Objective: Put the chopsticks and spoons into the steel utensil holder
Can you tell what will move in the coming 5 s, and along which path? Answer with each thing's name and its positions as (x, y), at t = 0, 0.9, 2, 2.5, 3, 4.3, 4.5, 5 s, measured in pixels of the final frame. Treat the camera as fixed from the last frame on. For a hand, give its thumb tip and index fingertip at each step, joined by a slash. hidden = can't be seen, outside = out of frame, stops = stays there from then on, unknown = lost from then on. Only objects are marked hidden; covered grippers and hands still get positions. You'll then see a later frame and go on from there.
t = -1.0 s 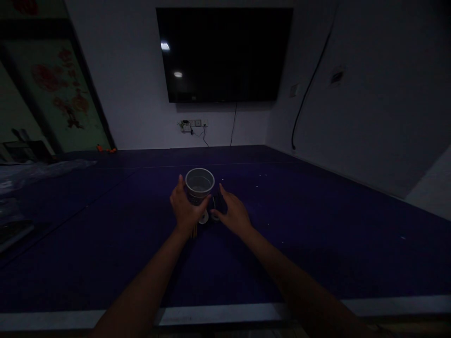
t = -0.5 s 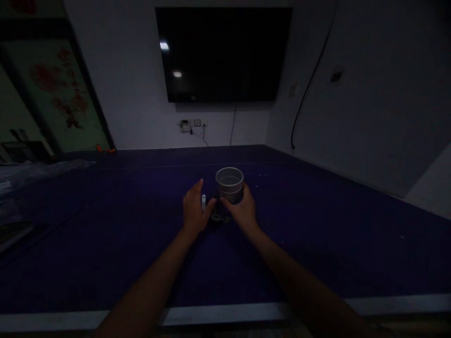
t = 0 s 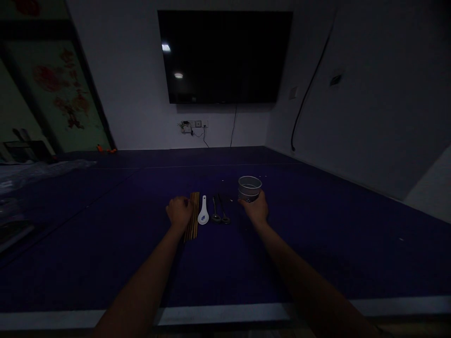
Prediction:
right hand: (240, 199)/(256, 189) (238, 201)/(256, 189) (217, 209)/(213, 207) stops

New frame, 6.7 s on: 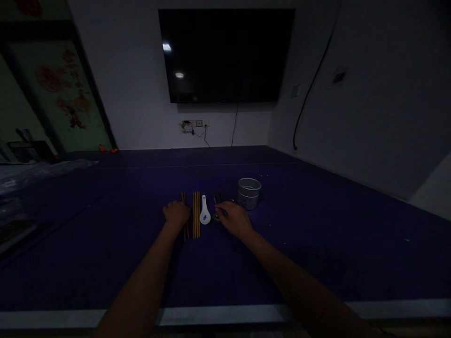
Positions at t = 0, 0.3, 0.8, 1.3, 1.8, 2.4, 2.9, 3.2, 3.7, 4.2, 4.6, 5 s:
pair of wooden chopsticks: (185, 216) (185, 216) (198, 205) (213, 206) (216, 202) (215, 198) (217, 195) (218, 195) (219, 194) (283, 169) (270, 169) (264, 169)
left hand: (185, 209)/(182, 209) (186, 209)/(183, 210) (200, 193)/(201, 201) (214, 195)/(213, 205) (216, 196)/(216, 203) (216, 198)/(217, 200) (219, 201)/(218, 201) (220, 203)/(219, 202) (221, 203)/(220, 201) (211, 194)/(211, 198) stops
right hand: (217, 209)/(213, 209) (217, 210)/(213, 209) (217, 205)/(214, 208) (213, 204)/(214, 215) (212, 205)/(216, 211) (215, 204)/(214, 208) (217, 204)/(215, 209) (217, 205)/(216, 208) (218, 204)/(217, 209) (261, 177)/(258, 181) (260, 181)/(261, 183) (257, 184)/(257, 187)

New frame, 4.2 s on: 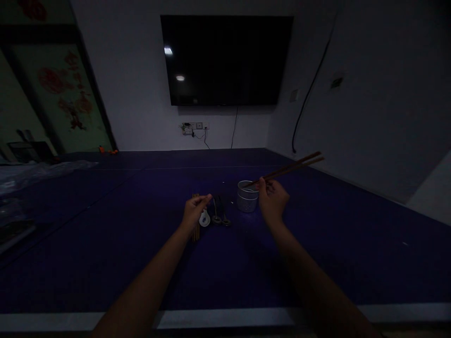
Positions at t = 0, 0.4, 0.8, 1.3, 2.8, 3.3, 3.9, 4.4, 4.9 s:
pair of wooden chopsticks: (282, 172) (269, 172) (264, 172) (260, 172) (251, 174) (251, 174) (249, 178) stops
left hand: (211, 196)/(211, 200) (210, 196)/(211, 201) (211, 197)/(211, 202) (211, 197)/(211, 203) (207, 195)/(208, 203) (206, 195)/(207, 203) (198, 194)/(200, 204) (195, 198)/(196, 208) (196, 198)/(197, 209)
right hand: (260, 180)/(258, 184) (260, 184)/(260, 185) (256, 187)/(257, 190) (252, 187)/(254, 190) (246, 189)/(252, 194) (254, 183)/(254, 191) (253, 187)/(254, 195) (263, 179)/(252, 187) (267, 176)/(243, 179)

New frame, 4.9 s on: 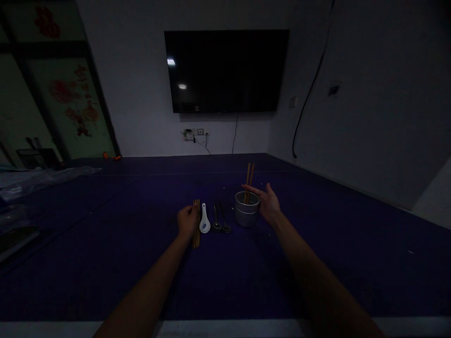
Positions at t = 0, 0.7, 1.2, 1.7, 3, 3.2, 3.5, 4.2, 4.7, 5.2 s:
left hand: (196, 204)/(197, 216) (197, 204)/(199, 216) (197, 204)/(199, 215) (197, 204)/(199, 216) (198, 204)/(200, 214) (196, 204)/(199, 214) (193, 209)/(193, 210) (195, 215)/(194, 212) stops
right hand: (267, 182)/(243, 185) (268, 182)/(249, 184) (270, 183)/(251, 185) (271, 183)/(250, 187) (272, 182)/(251, 187) (273, 182)/(253, 187) (277, 189)/(267, 179) (195, 247)/(200, 243) (195, 251)/(199, 245) (195, 252)/(199, 246)

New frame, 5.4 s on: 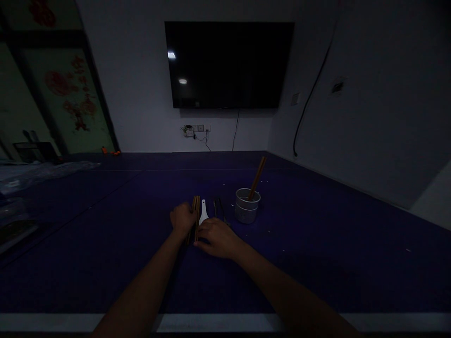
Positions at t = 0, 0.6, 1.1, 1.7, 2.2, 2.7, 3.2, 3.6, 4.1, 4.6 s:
pair of wooden chopsticks: (191, 221) (189, 221) (188, 221) (187, 222) (187, 219) (202, 216) (228, 203) (294, 176) (267, 179) (264, 181)
left hand: (195, 211)/(191, 212) (193, 212)/(187, 213) (191, 212)/(187, 214) (191, 213)/(187, 216) (190, 211)/(186, 214) (206, 205)/(204, 212) (223, 211)/(220, 212) (217, 208)/(216, 210) (218, 211)/(218, 214) (207, 204)/(207, 207)
right hand: (194, 247)/(198, 241) (195, 247)/(198, 241) (194, 247)/(198, 241) (194, 245)/(198, 241) (195, 244)/(197, 239) (212, 206)/(206, 215) (228, 193)/(222, 202) (286, 175)/(275, 176) (261, 181)/(261, 193) (258, 182)/(259, 195)

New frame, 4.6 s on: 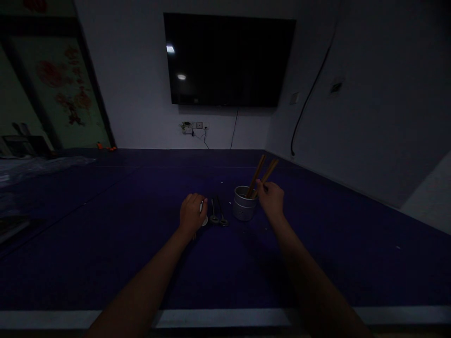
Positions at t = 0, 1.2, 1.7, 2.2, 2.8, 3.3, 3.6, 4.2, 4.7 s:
left hand: (206, 201)/(206, 204) (197, 200)/(198, 202) (194, 201)/(195, 202) (192, 202)/(194, 204) (193, 202)/(194, 204) (193, 203)/(194, 205) (193, 203)/(194, 205) (197, 207)/(194, 208) (195, 209)/(192, 209)
right hand: (258, 180)/(258, 193) (253, 181)/(249, 189) unknown

